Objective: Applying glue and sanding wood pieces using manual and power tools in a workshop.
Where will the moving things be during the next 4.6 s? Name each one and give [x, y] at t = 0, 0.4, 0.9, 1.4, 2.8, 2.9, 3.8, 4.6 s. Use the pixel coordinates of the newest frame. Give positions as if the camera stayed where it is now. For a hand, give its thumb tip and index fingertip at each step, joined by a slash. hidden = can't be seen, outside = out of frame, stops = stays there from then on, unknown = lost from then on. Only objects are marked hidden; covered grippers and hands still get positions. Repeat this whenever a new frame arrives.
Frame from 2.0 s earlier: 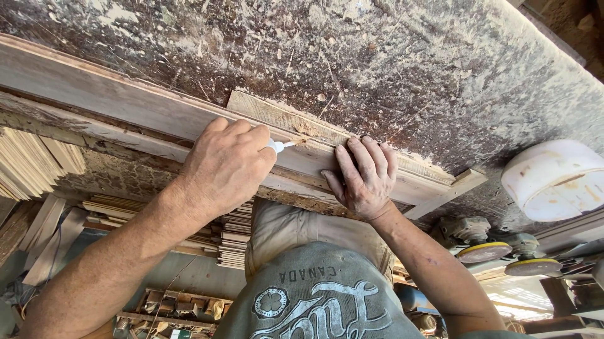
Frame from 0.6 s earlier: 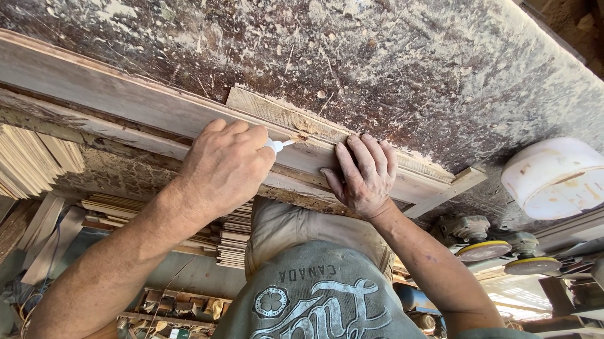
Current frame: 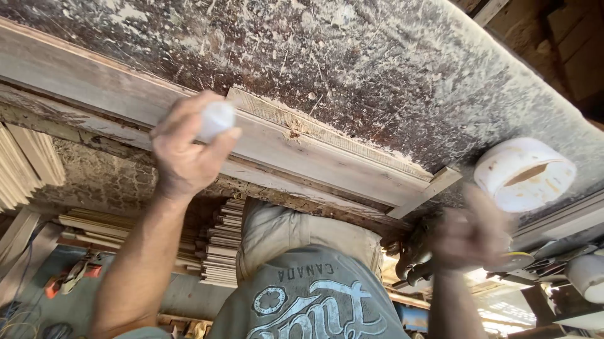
small white glue bottle: [216, 120] [183, 121] [190, 119] [189, 119] [266, 139] stops
left hand: [233, 125]/[224, 130] [202, 120]/[164, 129] [209, 117]/[198, 123] [209, 117]/[193, 119] [258, 141]/[248, 151] [259, 142]/[249, 150] [260, 155]/[249, 154] [264, 154]/[250, 156]
right hand: [458, 201]/[455, 193] [506, 170]/[512, 172] [407, 161]/[405, 165] [297, 134]/[292, 128] [314, 194]/[334, 162] [312, 193]/[333, 162] [314, 190]/[328, 160] [314, 190]/[328, 160]

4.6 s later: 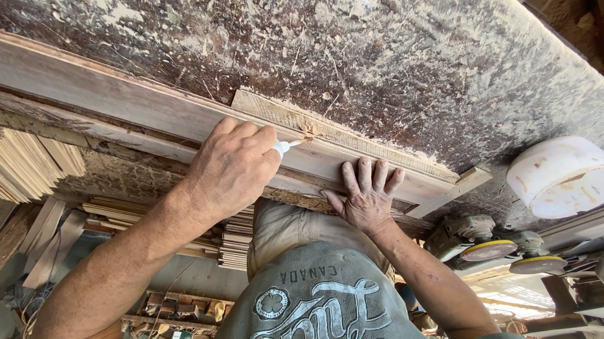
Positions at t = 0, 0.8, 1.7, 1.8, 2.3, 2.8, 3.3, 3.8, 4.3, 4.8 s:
small white glue bottle: [280, 148] [277, 147] [277, 150] [264, 143] [127, 168] [314, 263] [373, 265] [417, 286] [474, 331] [335, 256]
grey sandpaper piece: hidden hidden hidden hidden hidden outside outside outside [487, 307] [373, 231]
blue sandpaper piece: hidden hidden hidden hidden hidden outside outside [595, 249] [595, 249] hidden
left hand: [276, 162]/[261, 164] [271, 157]/[258, 163] [270, 156]/[262, 164] [260, 150]/[254, 160] [160, 167]/[122, 159] [336, 278]/[343, 260] [389, 262]/[390, 250] [427, 284]/[428, 271] outside/[505, 327] [351, 256]/[350, 255]
right hand: [328, 190]/[344, 161] [328, 190]/[345, 161] [328, 188]/[345, 159] [328, 186]/[348, 158] [212, 178]/[194, 150] [314, 325]/[337, 298] [569, 243]/[572, 244] outside [465, 307]/[470, 297] [363, 233]/[368, 238]

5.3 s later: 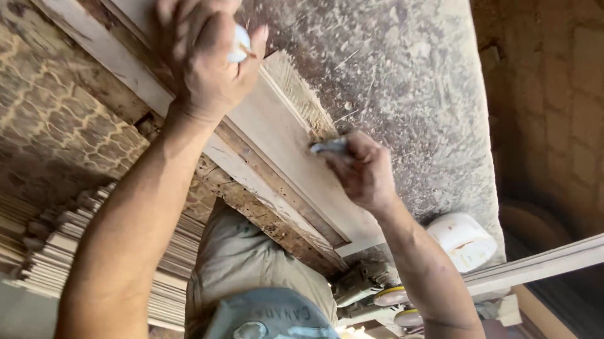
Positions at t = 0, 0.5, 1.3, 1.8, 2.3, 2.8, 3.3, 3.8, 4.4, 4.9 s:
small white glue bottle: [237, 44] [246, 50] [240, 49] [239, 47] [234, 50] [287, 136] [290, 138] [291, 137] [293, 138] [284, 137]
grey sandpaper piece: [329, 148] [321, 120] [333, 144] [330, 135] [331, 139] [308, 195] [292, 211] stops
long wooden plank with knot: [255, 113] [262, 123] [256, 113] [260, 113] [257, 110] [191, 50] [203, 59] [235, 124] stops
left hand: [268, 23]/[250, 21] [269, 28]/[251, 5] [275, 27]/[251, 32] [276, 29]/[249, 25] [276, 45]/[245, 12] [275, 116]/[268, 117] [267, 121]/[257, 117] [267, 119]/[256, 117] [269, 122]/[257, 120] [258, 118]/[247, 120]
right hand: [320, 156]/[331, 157] [309, 126]/[322, 133] [320, 138]/[329, 143] [314, 134]/[330, 141] [321, 136]/[334, 147] [316, 199]/[326, 204] [302, 217]/[310, 223] [306, 217]/[315, 223] stops

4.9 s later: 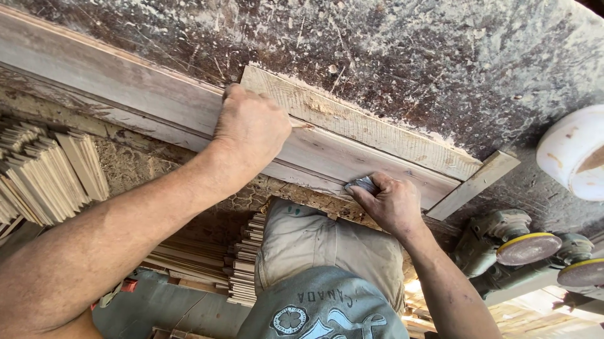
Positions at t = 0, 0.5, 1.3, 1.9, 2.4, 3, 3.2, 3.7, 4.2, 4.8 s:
small white glue bottle: [293, 126] [311, 190] [518, 256] outside [600, 263] outside stops
grey sandpaper piece: [361, 185] [427, 242] outside stops
power sander with yellow-rimmed disc: [493, 241] [493, 241] [493, 241] [493, 241] [493, 241] [493, 241] [487, 247] [352, 306] [142, 220] [290, 102]
left hand: [265, 122]/[260, 127] [332, 198]/[324, 176] [513, 331]/[541, 335] [408, 284]/[406, 256] [370, 259]/[359, 239] [407, 272]/[401, 252] [408, 276]/[400, 250] outside/[367, 287] [160, 238]/[176, 194] [232, 108]/[267, 62]
right hand: [351, 187]/[366, 191] [491, 303]/[495, 296] [490, 334]/[506, 320] outside outside [555, 322]/[574, 325] [446, 254]/[504, 244] [345, 337]/[354, 275] [220, 298]/[228, 240] [364, 179]/[400, 191]

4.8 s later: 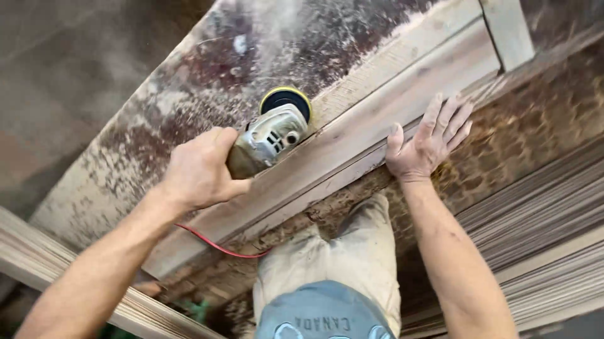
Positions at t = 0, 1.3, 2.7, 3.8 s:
power sander with yellow-rimmed disc: [264, 143] [290, 134] [284, 211] [408, 157]
left hand: [244, 178]/[233, 141] [267, 163]/[259, 140] [319, 238]/[283, 226] [455, 189]/[405, 171]
right hand: [396, 122]/[439, 94] [395, 121]/[437, 96] [400, 129]/[435, 99] [447, 239]/[433, 205]

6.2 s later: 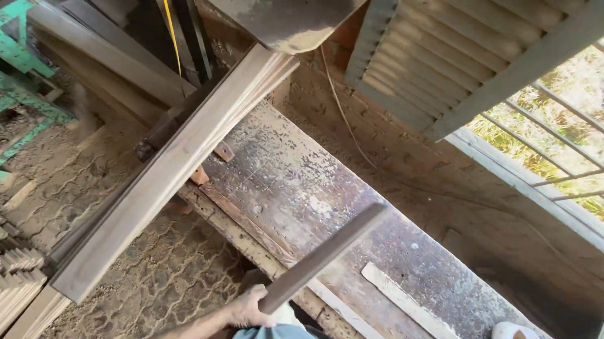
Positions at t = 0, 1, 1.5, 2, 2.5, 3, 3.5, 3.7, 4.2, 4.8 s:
long pale wooden plank: outside outside outside outside outside [353, 314] [329, 263] [335, 267] [351, 277] [374, 297]

